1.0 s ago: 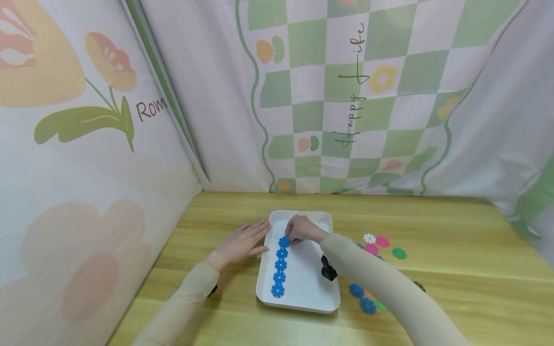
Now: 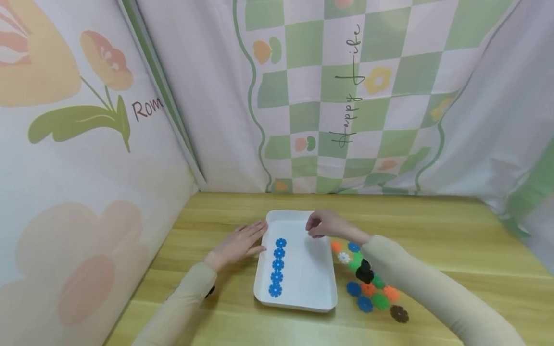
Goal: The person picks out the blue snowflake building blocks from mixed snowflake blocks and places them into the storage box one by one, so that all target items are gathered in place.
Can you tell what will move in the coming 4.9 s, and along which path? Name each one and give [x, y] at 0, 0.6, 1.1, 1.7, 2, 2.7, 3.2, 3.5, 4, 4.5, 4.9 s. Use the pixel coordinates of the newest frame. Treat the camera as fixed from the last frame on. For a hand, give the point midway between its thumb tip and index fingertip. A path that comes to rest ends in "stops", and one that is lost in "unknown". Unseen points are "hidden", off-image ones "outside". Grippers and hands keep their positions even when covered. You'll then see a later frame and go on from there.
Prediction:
blue snowflake block: hidden [373, 259] [373, 259] [372, 259] [372, 260] [377, 260] [363, 258] [347, 259] [320, 268] [303, 281] [303, 286]
right hand: [320, 232] [364, 241] [384, 252] [388, 261] [388, 261] [391, 258] [378, 257] [364, 258] [336, 265] [318, 277] [315, 282]

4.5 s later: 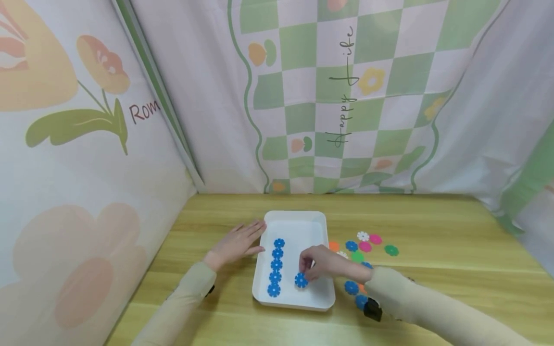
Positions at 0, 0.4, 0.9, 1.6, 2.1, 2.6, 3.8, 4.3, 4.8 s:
blue snowflake block: [366, 265] [366, 265] [366, 265] [366, 265] [366, 265] [364, 267] [356, 259] [330, 258] [308, 267]
right hand: [316, 276] [313, 281] [314, 281] [353, 250] [377, 258] [378, 267] [370, 256] [344, 256] [322, 261]

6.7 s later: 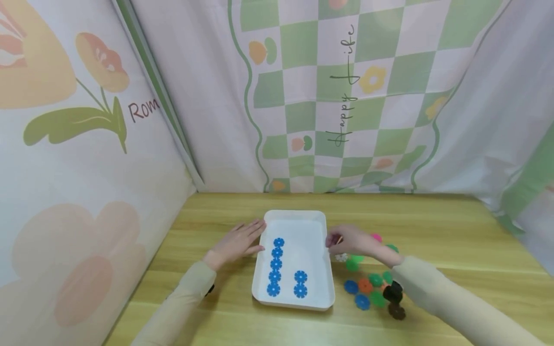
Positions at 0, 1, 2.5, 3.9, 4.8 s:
blue snowflake block: hidden [351, 245] [338, 239] [303, 262] [302, 264]
right hand: [340, 250] [363, 246] [352, 236] [315, 257] [314, 258]

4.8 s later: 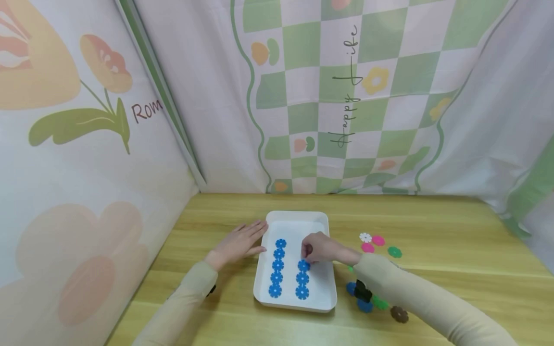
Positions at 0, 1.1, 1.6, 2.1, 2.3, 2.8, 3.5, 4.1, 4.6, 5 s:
blue snowflake block: [364, 306] [364, 306] [364, 306] [362, 304] [362, 303] [362, 302] [342, 260] [314, 243] [306, 244] [305, 251]
right hand: [316, 260] [360, 266] [375, 295] [376, 305] [376, 305] [377, 299] [356, 256] [330, 239] [322, 240] [318, 246]

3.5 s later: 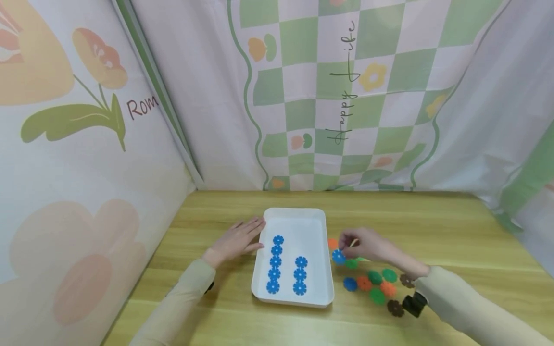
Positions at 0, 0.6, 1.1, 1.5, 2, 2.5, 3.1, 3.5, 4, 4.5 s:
blue snowflake block: [339, 257] [312, 240] [304, 241] [302, 247] stops
right hand: [353, 252] [328, 236] [319, 237] [316, 243] [316, 245] [317, 244] [336, 244] [356, 262] [359, 281] [359, 285]

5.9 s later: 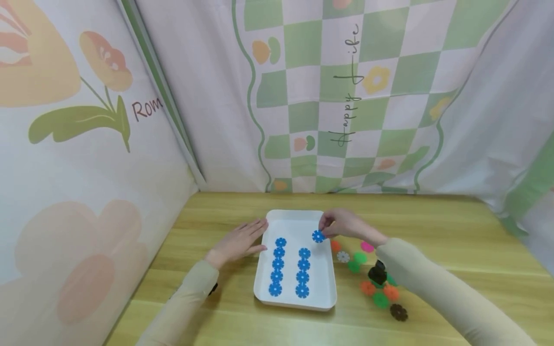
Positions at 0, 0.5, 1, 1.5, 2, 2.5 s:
blue snowflake block: [319, 235] [306, 236] [305, 240] stops
right hand: [333, 232] [321, 232] [320, 235] [319, 237] [318, 237] [322, 233]

